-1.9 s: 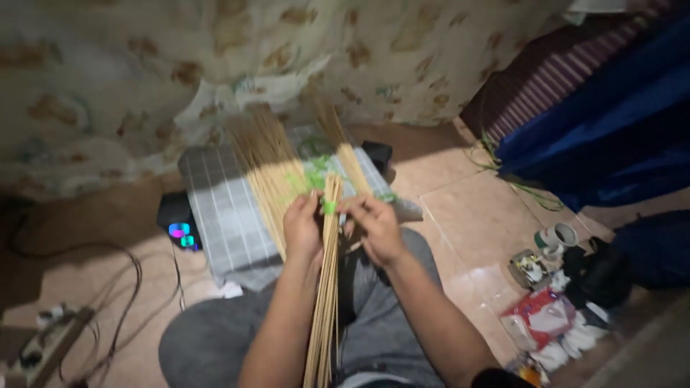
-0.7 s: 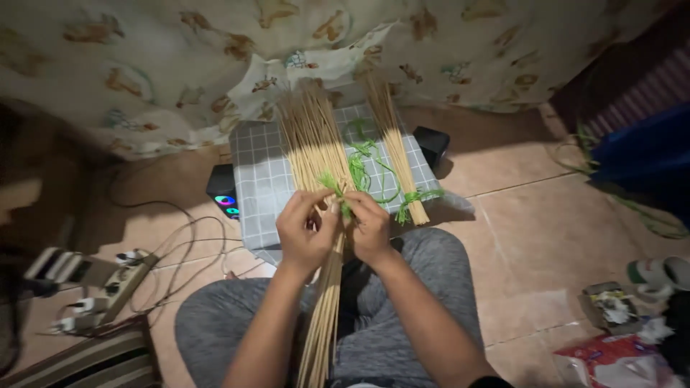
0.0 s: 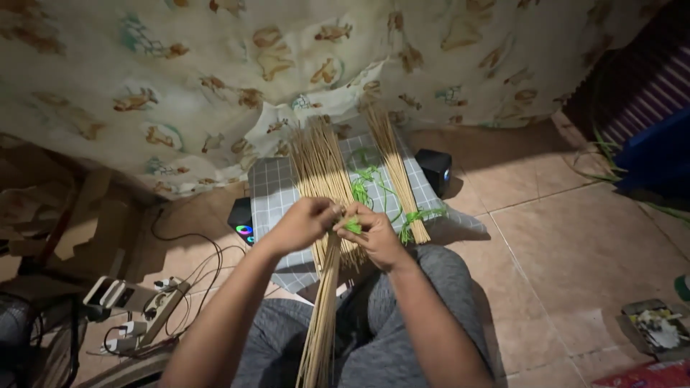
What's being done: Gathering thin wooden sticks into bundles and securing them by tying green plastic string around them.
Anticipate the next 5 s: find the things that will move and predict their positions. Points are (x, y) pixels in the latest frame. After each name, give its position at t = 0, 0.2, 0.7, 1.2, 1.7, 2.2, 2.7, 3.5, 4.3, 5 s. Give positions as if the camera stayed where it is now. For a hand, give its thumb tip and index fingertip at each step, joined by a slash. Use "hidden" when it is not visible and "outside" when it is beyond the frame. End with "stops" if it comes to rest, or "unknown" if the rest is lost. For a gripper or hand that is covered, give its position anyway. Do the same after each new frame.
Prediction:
bundle of wooden sticks: (325, 307) (324, 314) (334, 306) (330, 314) (325, 314) (325, 314) (323, 316) (332, 314) (251, 231) (417, 156)
green plastic string: (347, 223) (345, 229) (356, 219) (358, 207) (344, 214) (341, 213) (338, 220) (349, 221) hidden hidden
left hand: (337, 210)/(336, 227) (333, 215)/(336, 229) (354, 230)/(352, 221) (351, 223)/(350, 219) (338, 225)/(342, 222) (341, 222)/(342, 226) (338, 223)/(341, 222) (332, 250)/(341, 264) (320, 236)/(335, 219) (290, 252)/(279, 239)
right hand: (332, 232)/(334, 229) (341, 228)/(340, 229) (359, 206)/(357, 211) (357, 214)/(366, 191) (351, 220)/(352, 217) (346, 222)/(344, 217) (346, 223)/(347, 229) (366, 219)/(365, 221) (360, 244)/(348, 220) (430, 202)/(435, 192)

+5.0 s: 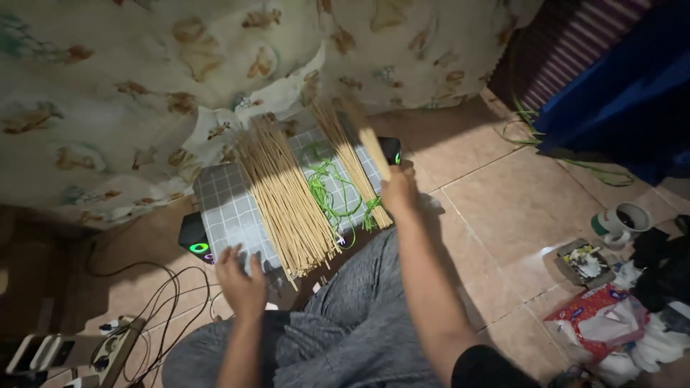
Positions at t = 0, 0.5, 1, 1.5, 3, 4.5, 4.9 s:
bundle of wooden sticks: (369, 140) (348, 144) (339, 153) (346, 162) stops
bundle of wooden sticks: (274, 199) (274, 199) (274, 199) (264, 206) (266, 205) (261, 203) (257, 207)
left hand: (254, 257)/(240, 246) (267, 252)/(257, 240) (281, 252)/(271, 237) (300, 243)/(294, 229) (293, 231)/(264, 214) (267, 222)/(250, 211) (265, 225)/(252, 220)
right hand: (388, 184)/(390, 173) (353, 189)/(373, 168) (345, 192)/(365, 168) (306, 242)/(299, 223) (308, 244)/(303, 230) (303, 246)/(304, 223) (303, 247)/(307, 219)

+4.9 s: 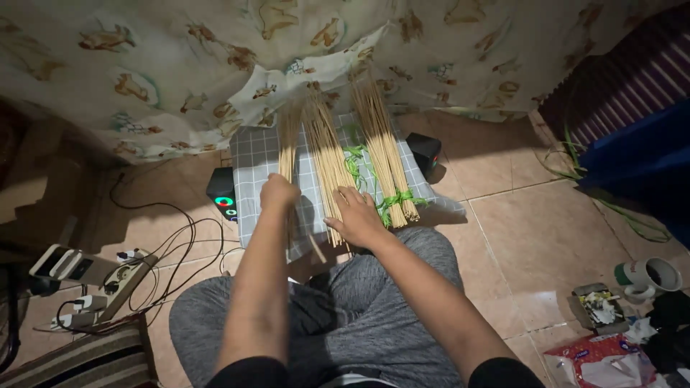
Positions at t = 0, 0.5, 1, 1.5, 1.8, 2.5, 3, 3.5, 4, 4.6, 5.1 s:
bundle of wooden sticks: (286, 172) (280, 172) (305, 173) (308, 175) (300, 175) (272, 131) (270, 128) (256, 128) (274, 128) (266, 119) (252, 128)
pile of loose wooden sticks: (329, 167) (329, 167) (329, 167) (329, 167) (323, 165) (329, 174) (324, 168) (322, 164) (306, 165) (307, 169) (309, 172)
left hand: (289, 192)/(277, 184) (296, 185)/(296, 184) (322, 201)/(321, 192) (322, 201)/(323, 194) (317, 198)/(316, 190) (290, 181)/(284, 189) (292, 180)/(286, 177) (281, 173)/(277, 176) (288, 177)/(275, 176) (286, 171)/(273, 171) (277, 169)/(263, 167)
right hand: (327, 219)/(334, 193) (324, 202)/(331, 177) (321, 186)/(326, 184) (320, 188)/(322, 191) (328, 179)/(324, 184) (348, 168)/(349, 157) (332, 202)/(344, 186) (321, 197)/(338, 172) (307, 215)/(321, 213) (337, 193)/(342, 186) (323, 228)/(324, 209)

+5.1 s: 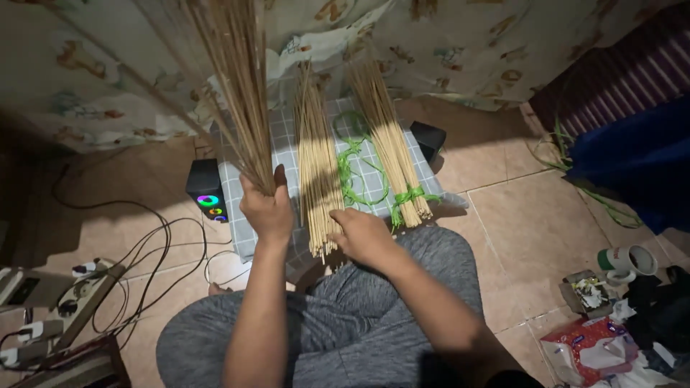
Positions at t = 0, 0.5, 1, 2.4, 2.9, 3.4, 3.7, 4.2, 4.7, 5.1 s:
bundle of wooden sticks: (246, 119) (262, 114) (364, 103) (349, 122) (239, 116) (29, 150) (114, 121) (183, 120) (239, 127) (261, 106)
green plastic string: (347, 169) (347, 169) hidden (397, 175) (359, 188) (231, 191) (285, 188) (322, 190) (344, 215) (343, 205)
green plastic string: (358, 151) (358, 151) hidden (411, 199) (429, 211) (504, 245) (518, 266) (527, 201) (365, 141) (382, 168)
left hand: (278, 170)/(262, 167) (299, 185)/(284, 169) (348, 224)/(346, 200) (388, 159)/(382, 186) (307, 163)/(316, 167) (139, 150)/(164, 147) (239, 174)/(247, 180) (269, 161)/(281, 171) (308, 205)/(319, 208) (312, 189)/(315, 200)
right hand: (333, 235)/(331, 213) (327, 202)/(337, 183) (316, 173)/(315, 151) (403, 189)/(403, 180) (467, 226)/(465, 212) outside/(673, 224) (559, 245)/(556, 242) (531, 7)/(521, 8) (374, 122)/(367, 121) (352, 209)/(341, 202)

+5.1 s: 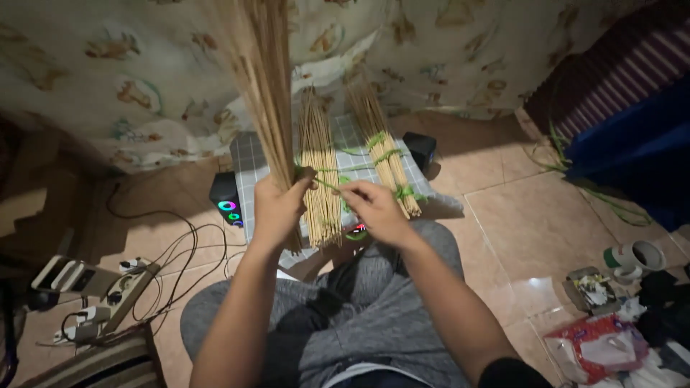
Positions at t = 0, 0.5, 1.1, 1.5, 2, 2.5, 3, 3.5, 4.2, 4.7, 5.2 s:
bundle of wooden sticks: (270, 113) (245, 124) (249, 142) (256, 147) (228, 225) (239, 239) (262, 247) (268, 245) (190, 190) (165, 219) (195, 239)
green plastic string: (334, 189) (358, 216) (345, 228) (344, 205) (351, 197) (389, 157) (357, 193) (343, 170) (362, 207) (341, 165) (378, 208)
left hand: (308, 174)/(311, 183) (296, 179)/(304, 184) (320, 181)/(332, 200) (342, 189)/(319, 190) (338, 250)/(341, 236) (346, 228)/(333, 220) (352, 232)/(347, 206) (357, 224)/(369, 180) (325, 209)/(316, 209) (297, 192)/(297, 199) (323, 231)/(322, 237)
right hand: (344, 195)/(335, 190) (371, 207)/(364, 197) (327, 252)/(329, 241) (343, 240)/(341, 237) (364, 240)/(368, 226) (415, 173)/(421, 145) (369, 198)/(365, 179) (362, 205)/(382, 169) (386, 225)/(387, 226) (352, 241)/(342, 232) (364, 235)/(358, 243)

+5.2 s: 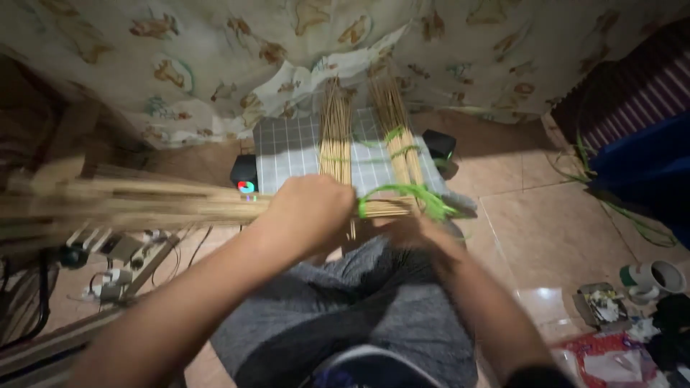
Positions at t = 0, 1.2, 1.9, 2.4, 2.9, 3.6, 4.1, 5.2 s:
bundle of wooden sticks: (210, 206) (203, 202) (244, 227) (243, 228) (224, 235) (313, 309) (347, 301) (330, 287)
green plastic string: (388, 194) (350, 196) (388, 236) (385, 238) (371, 227) (368, 221) (387, 222) (371, 217)
left hand: (332, 211)/(330, 216) (322, 193)/(317, 186) (350, 221)/(352, 225) (348, 229)/(350, 229) (340, 225)/(341, 227) (364, 235)/(356, 217) (377, 218)/(379, 215) (348, 194)/(360, 183)
right hand: (372, 220)/(366, 227) (365, 243)/(362, 246) (393, 201)/(387, 197) (396, 193)/(396, 201) (381, 191)/(373, 199) (400, 202)/(395, 215) (410, 197)/(403, 207) (357, 215)/(352, 208)

